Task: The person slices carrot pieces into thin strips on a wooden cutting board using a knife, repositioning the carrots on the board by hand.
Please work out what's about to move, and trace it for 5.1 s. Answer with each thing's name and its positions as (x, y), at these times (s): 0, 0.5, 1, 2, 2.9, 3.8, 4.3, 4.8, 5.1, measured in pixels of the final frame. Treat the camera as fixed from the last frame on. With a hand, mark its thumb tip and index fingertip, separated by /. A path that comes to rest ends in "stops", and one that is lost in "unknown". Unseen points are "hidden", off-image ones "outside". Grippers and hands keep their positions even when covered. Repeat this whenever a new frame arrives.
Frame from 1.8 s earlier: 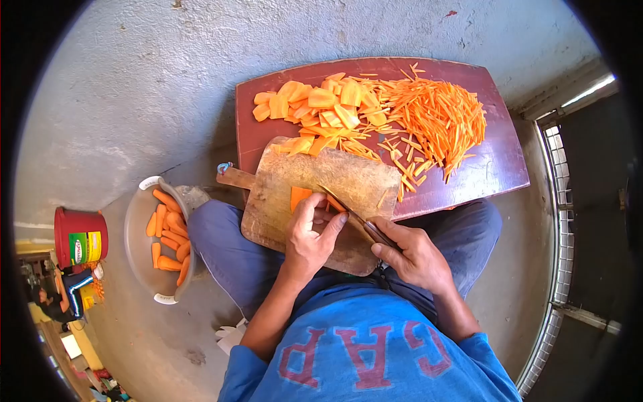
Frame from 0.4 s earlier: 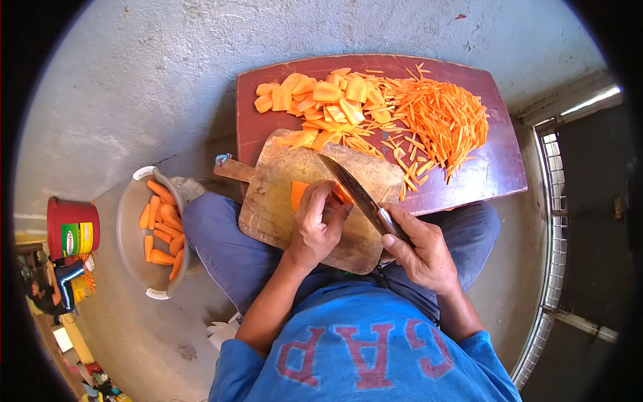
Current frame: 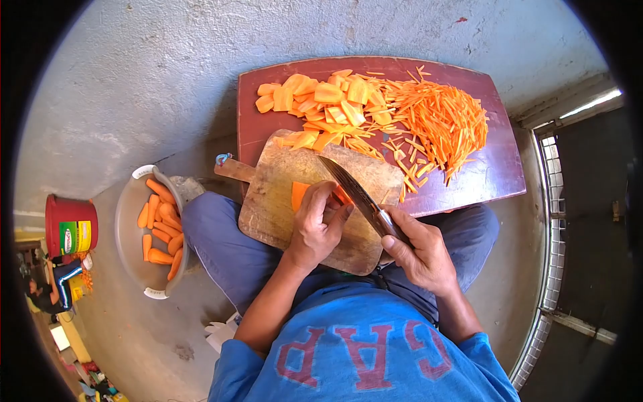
kitchen cleaver with dark blade: (364, 202) (362, 209) (360, 209) (358, 210) (357, 207) (360, 209) (368, 196) (373, 213) (368, 217)
right hand: (382, 242)/(382, 210) (376, 249)/(379, 211) (373, 251)/(376, 212) (372, 250)/(374, 213) (369, 247)/(369, 214) (369, 240)/(371, 215) (379, 232)/(380, 204) (388, 248)/(385, 223) (382, 254)/(380, 226)

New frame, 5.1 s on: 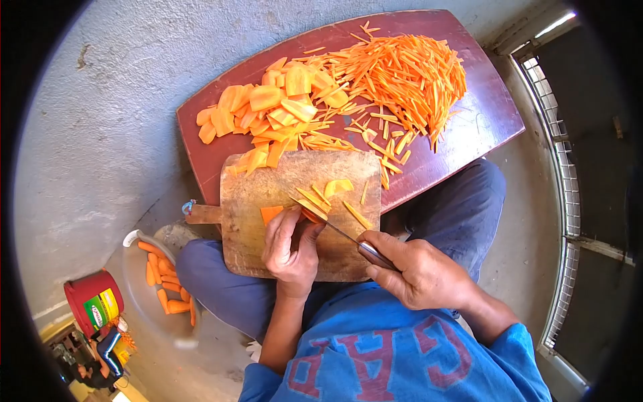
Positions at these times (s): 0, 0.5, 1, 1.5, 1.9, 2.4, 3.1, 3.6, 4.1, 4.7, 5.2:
kitchen cleaver with dark blade: (344, 234) (336, 235) (331, 211) (378, 202) (394, 216) (395, 220) (400, 214) (388, 238) (376, 195) (391, 178) (379, 184)
carrot chunk cut into stacked slices: (311, 214) (310, 212) (311, 213) (331, 207) (312, 241) (318, 255) (316, 265) stops
small carrot offcuts: (339, 186) (339, 186) (339, 186) (339, 186) (339, 186) (339, 186) (339, 191) (283, 223) (283, 228) (291, 222) (310, 205)
small bunch of carrot strips: (314, 197) (314, 197) (314, 197) (314, 197) (314, 197) (314, 197) (314, 197) (314, 197) (314, 197) (348, 157) hidden
left hand: (315, 222)/(297, 207) (312, 221)/(297, 207) (321, 220)/(299, 199) (330, 215)/(318, 181) (310, 245)/(290, 214) (326, 257)/(309, 235) (335, 196)/(328, 189) (276, 226)/(268, 225) (278, 233)/(273, 234) (289, 230)/(284, 228) (304, 207)/(299, 197)
right hand: (370, 274)/(362, 239) (362, 271)/(352, 237) (355, 239)/(342, 211) (398, 232)/(387, 212) (415, 255)/(409, 224) (420, 256)/(414, 228) (422, 253)/(415, 224) (419, 271)/(408, 243) (408, 230)/(397, 215) (414, 202)/(405, 191) (403, 207)/(396, 196)

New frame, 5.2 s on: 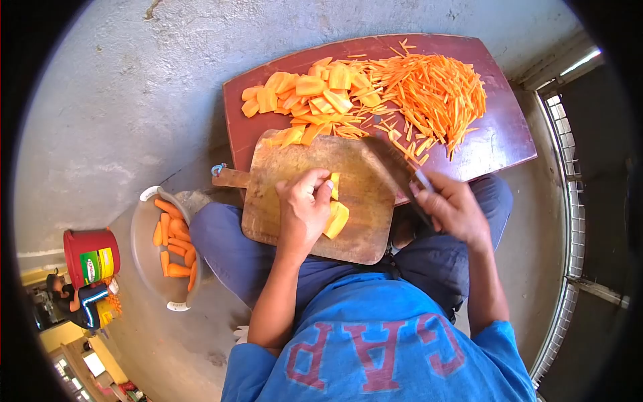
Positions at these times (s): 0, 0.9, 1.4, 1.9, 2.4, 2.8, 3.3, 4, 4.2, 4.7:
kitchen cleaver with dark blade: (398, 172) (382, 191) (385, 194) (385, 191) (403, 176) (410, 184) (414, 207) (393, 215) (383, 210) (382, 221)
small carrot offcuts: (334, 184) (344, 182) (349, 174) (347, 178) (353, 178) (353, 178) (350, 178) (349, 189) (345, 191) (346, 182)
left hand: (328, 184)/(326, 175) (338, 184)/(335, 172) (349, 179)/(344, 172) (347, 185)/(343, 173) (353, 184)/(354, 169) (351, 186)/(353, 172) (345, 183)/(349, 165) (339, 190)/(342, 176) (335, 183)/(337, 167) (331, 182)/(335, 167)
right hand: (416, 195)/(411, 187) (402, 218)/(396, 199) (405, 219)/(395, 196) (407, 211)/(400, 200) (424, 189)/(415, 177) (438, 178)/(419, 186) (437, 218)/(423, 206) (411, 239)/(404, 220) (402, 237)/(396, 217) (408, 254)/(402, 230)

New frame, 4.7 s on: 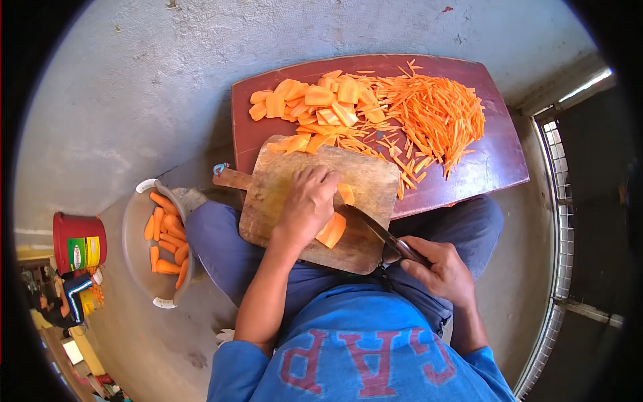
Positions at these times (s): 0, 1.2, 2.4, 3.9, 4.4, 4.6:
kitchen cleaver with dark blade: (380, 232) (365, 213) (352, 201) (404, 170) (439, 196) (437, 190)
left hand: (332, 191)/(338, 177) (331, 200)/(341, 186) (329, 206)/(336, 198) (366, 175)/(362, 152) (425, 173)/(425, 148) (419, 161)/(416, 138)
right hand: (403, 265)/(399, 242) (378, 254)/(382, 222) (366, 233)/(367, 207) (424, 206)/(425, 183) (441, 227)/(438, 198) (441, 223)/(437, 195)

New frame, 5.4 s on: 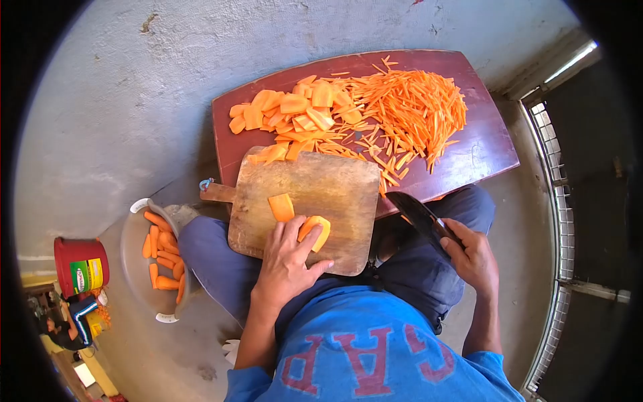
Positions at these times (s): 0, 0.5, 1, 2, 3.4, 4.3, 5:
kitchen cleaver with dark blade: (419, 216) (427, 160) (370, 150) (384, 170) (343, 218) (340, 220) (350, 223)
carrot chunk cut into stacked slices: (316, 231) (318, 228) (315, 228) (310, 230) (319, 203) (313, 201) (319, 202)
left hand: (327, 266)/(320, 227) (338, 276)/(342, 236) (325, 277)/(334, 241) (314, 264)/(313, 225) (331, 223)/(329, 205) (328, 224)/(326, 209) (329, 227)/(334, 208)
right hand: (444, 242)/(441, 222) (444, 174)/(444, 169) (392, 157)/(386, 145) (407, 189)/(403, 179) (366, 257)/(361, 215) (360, 256)/(354, 218) (372, 264)/(368, 225)

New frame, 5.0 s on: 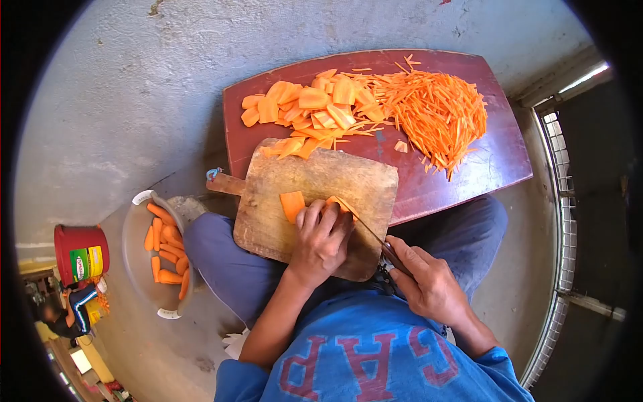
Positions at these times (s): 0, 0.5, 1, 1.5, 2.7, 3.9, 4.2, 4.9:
kitchen cleaver with dark blade: (372, 232) (346, 211) (348, 217) (344, 214) (342, 217) (346, 232) (339, 225) (341, 223)
left hand: (345, 232)/(352, 213) (344, 233)/(350, 213) (346, 231)/(350, 214) (346, 233)/(345, 218) (341, 231)/(342, 216) (339, 233)/(340, 221) stops
right hand: (391, 275)/(391, 235) (371, 259)/(364, 221) (377, 261)/(372, 227) (369, 258)/(362, 226) (370, 260)/(361, 221) (373, 273)/(367, 238) (367, 266)/(361, 230) (364, 260)/(358, 225)

